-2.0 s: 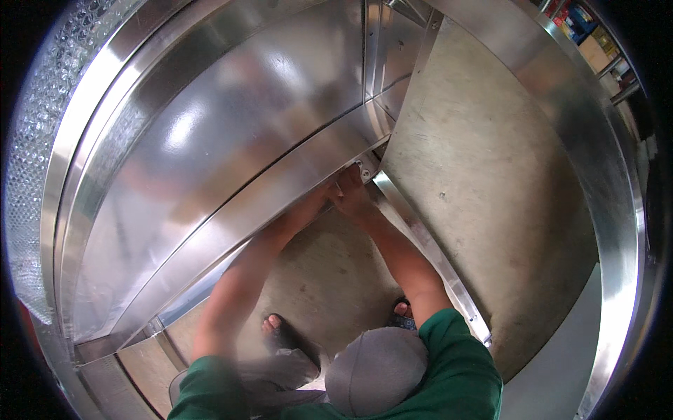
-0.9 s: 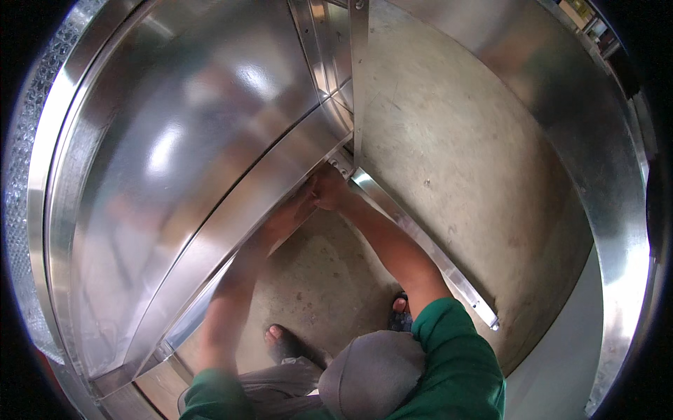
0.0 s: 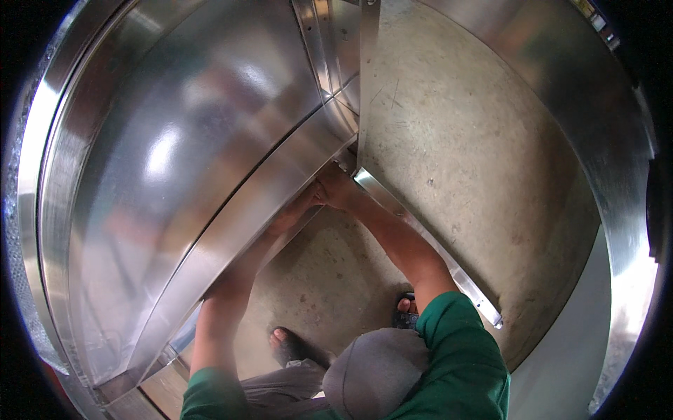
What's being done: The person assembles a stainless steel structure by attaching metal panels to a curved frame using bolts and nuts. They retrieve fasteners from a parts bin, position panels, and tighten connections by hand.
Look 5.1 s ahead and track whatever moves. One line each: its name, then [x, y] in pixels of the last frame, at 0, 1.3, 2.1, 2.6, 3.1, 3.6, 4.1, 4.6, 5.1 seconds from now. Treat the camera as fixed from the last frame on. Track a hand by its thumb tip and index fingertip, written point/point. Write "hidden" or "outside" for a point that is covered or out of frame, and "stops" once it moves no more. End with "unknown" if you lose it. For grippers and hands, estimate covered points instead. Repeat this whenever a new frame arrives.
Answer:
left hand: [311, 199]/[310, 182] [335, 175]/[328, 165] [339, 171]/[331, 161] [340, 170]/[331, 160] [342, 172]/[332, 163] [342, 176]/[332, 166] [344, 174]/[334, 166] [320, 185]/[324, 179] [335, 181]/[337, 178]
right hand: [310, 189]/[308, 169] [320, 175]/[318, 168] [324, 173]/[324, 166] [319, 177]/[319, 169] [318, 178]/[318, 168] [314, 185]/[313, 172] [324, 178]/[328, 175] [319, 221]/[325, 198] [331, 232]/[334, 206]

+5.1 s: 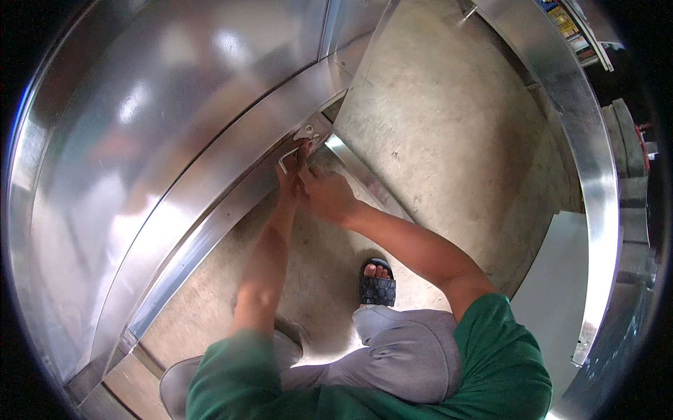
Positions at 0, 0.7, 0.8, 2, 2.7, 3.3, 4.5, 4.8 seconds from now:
L-shaped metal hex key: [287, 159] [284, 151] hidden hidden [285, 166] [302, 150] [310, 172] [307, 173]
left hand: [305, 147]/[307, 145] [317, 149]/[315, 143] [315, 144]/[311, 138] [309, 145]/[305, 146] [310, 154]/[305, 150] [315, 156]/[310, 151] [310, 163]/[325, 172] [306, 169]/[304, 164]
right hand: [301, 193]/[305, 168] [305, 159]/[295, 155] [300, 158]/[298, 152] [295, 163]/[292, 158] [288, 166]/[286, 156] [292, 154]/[314, 141] [311, 154]/[311, 159] [309, 156]/[310, 158]

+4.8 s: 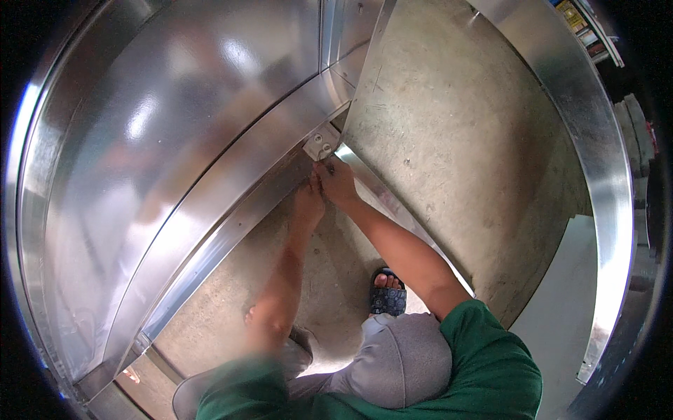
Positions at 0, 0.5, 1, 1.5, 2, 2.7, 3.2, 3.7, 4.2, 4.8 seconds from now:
L-shaped metal hex key: [319, 182] [318, 183] [323, 176] [327, 171] [333, 169] [339, 158] hidden hidden hidden [321, 175]
left hand: [317, 177]/[315, 172] [328, 180]/[320, 171] [317, 158]/[315, 157] [321, 151]/[311, 152] [321, 151]/[313, 152] [319, 150]/[318, 159] [318, 146]/[321, 156] [323, 152]/[323, 162] [322, 153]/[322, 163] [320, 147]/[316, 156]
right hand: [320, 166]/[320, 167] [319, 164]/[321, 168] [325, 166]/[324, 163] [328, 175]/[329, 183] [331, 171]/[341, 183] [351, 158]/[353, 159] [353, 161]/[352, 162] [354, 161]/[354, 161] [333, 170]/[343, 166] [324, 187]/[326, 181]

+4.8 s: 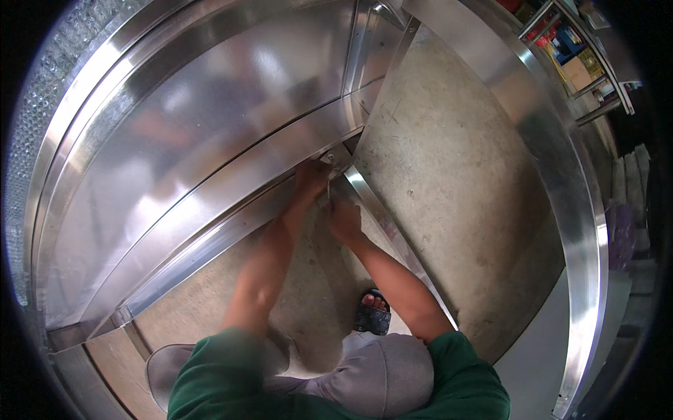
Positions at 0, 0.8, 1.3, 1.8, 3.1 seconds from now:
L-shaped metal hex key: [329, 192] [324, 201] [326, 203] hidden [359, 189]
left hand: [332, 167]/[328, 175] [335, 169]/[331, 170] [332, 171]/[330, 171] [331, 165]/[327, 166] [326, 177]/[330, 188]
right hand: [330, 204]/[333, 199] [323, 204]/[324, 205] [321, 200]/[321, 200] [316, 200]/[315, 201] [383, 189]/[375, 186]

